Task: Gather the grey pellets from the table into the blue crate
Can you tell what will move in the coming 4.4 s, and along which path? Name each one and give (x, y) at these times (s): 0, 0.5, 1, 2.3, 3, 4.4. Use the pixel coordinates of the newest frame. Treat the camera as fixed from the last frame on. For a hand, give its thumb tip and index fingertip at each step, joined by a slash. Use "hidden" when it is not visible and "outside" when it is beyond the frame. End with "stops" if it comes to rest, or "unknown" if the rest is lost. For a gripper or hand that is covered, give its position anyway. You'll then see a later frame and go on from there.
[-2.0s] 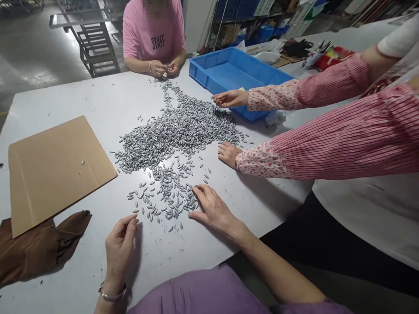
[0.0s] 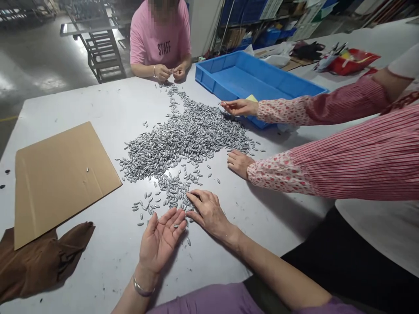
first handful of grey pellets: (186, 201) (190, 209) (192, 215) (154, 242) (140, 230) (132, 228)
left hand: (159, 212)/(174, 208) (158, 213)/(170, 211) (178, 223)/(188, 227) (154, 230)/(158, 222) (130, 222)/(136, 208) (122, 223)/(127, 211)
right hand: (188, 211)/(186, 195) (185, 211)/(192, 211) (187, 212)/(186, 216) (207, 209)/(206, 214) (178, 225)/(168, 216) (204, 237)/(193, 228)

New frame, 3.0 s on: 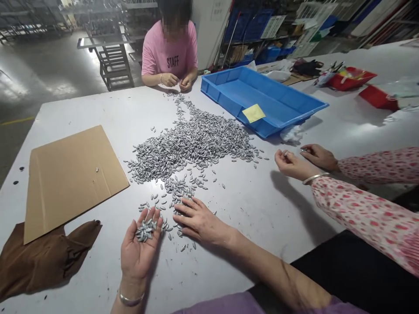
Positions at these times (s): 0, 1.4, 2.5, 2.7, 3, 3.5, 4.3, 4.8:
first handful of grey pellets: (145, 230) (138, 228) (130, 230) (130, 229) stops
second handful of grey pellets: hidden (183, 206) (176, 211) (173, 219) (180, 217) (180, 217) (178, 212) (178, 214)
left hand: (136, 222)/(143, 209) (129, 222)/(134, 210) (120, 224)/(126, 211) (121, 223)/(125, 210) stops
right hand: (183, 227)/(174, 218) (209, 240)/(199, 230) (185, 203)/(181, 189) (177, 222)/(169, 207) (204, 223)/(196, 206) (194, 240)/(196, 206) (176, 189)/(170, 180) (196, 240)/(186, 225)

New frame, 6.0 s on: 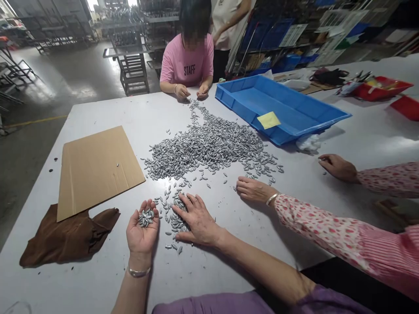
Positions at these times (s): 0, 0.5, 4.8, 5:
second handful of grey pellets: (177, 212) (173, 209) (182, 218) (184, 221)
left hand: (140, 212)/(143, 202) (140, 212)/(144, 203) (152, 222)/(149, 216) (173, 255)/(167, 229)
right hand: (176, 239)/(173, 206) (178, 221)/(179, 216) unknown

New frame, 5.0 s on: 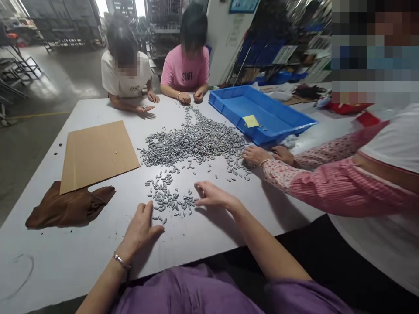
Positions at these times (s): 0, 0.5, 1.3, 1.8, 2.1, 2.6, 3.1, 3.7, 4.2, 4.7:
second handful of grey pellets: (170, 199) (168, 193) (160, 189) (158, 189) (158, 188) (148, 191) (139, 193) (145, 193) (148, 193) (153, 193)
small bunch of grey pellets: hidden hidden hidden hidden hidden (167, 181) (165, 187) (192, 184) (185, 186) (182, 188)
left hand: (159, 223)/(155, 204) (170, 198)/(168, 198) (156, 185)/(160, 181) (151, 186)/(157, 180) (151, 186)/(157, 179) (146, 186)/(147, 182) (136, 188)/(137, 183) (142, 189)/(144, 184) (143, 189)/(146, 181) (143, 188)/(150, 181)
right hand: (195, 203)/(194, 189) (174, 200)/(171, 193) (177, 186)/(170, 185) (182, 189)/(178, 190) (182, 188)/(178, 188) (173, 176)/(166, 169) (160, 192)/(162, 186) (188, 176)/(187, 177) (189, 174)/(176, 171) (185, 175)/(172, 174)

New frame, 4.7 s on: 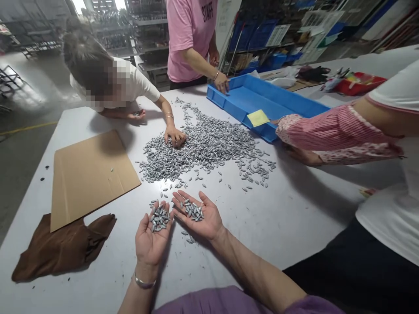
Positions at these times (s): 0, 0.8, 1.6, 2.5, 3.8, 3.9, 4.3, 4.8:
second handful of grey pellets: (160, 218) (161, 219) (180, 222) (189, 205) (187, 210) stops
small bunch of grey pellets: (193, 210) (172, 224) hidden hidden hidden hidden hidden hidden
left hand: (148, 215)/(154, 203) (140, 216)/(147, 203) (118, 173)/(116, 171) (164, 200)/(163, 198) (184, 216)/(180, 202) (185, 217)/(182, 203) (176, 204)/(177, 204) (161, 207)/(168, 199)
right hand: (196, 193)/(180, 192) (171, 204)/(160, 202) (175, 210)/(171, 204) (189, 192)/(182, 185) (186, 196)/(177, 192) (186, 197)/(176, 193) (181, 201)/(174, 196) (191, 196)/(179, 193)

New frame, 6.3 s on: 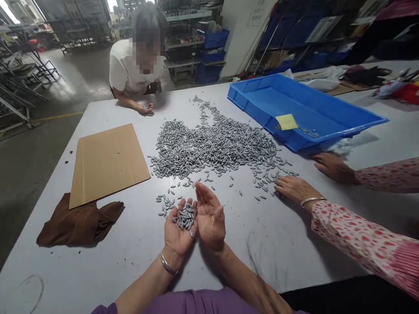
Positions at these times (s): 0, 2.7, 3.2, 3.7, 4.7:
second handful of grey pellets: (185, 217) hidden hidden (315, 133) (315, 133)

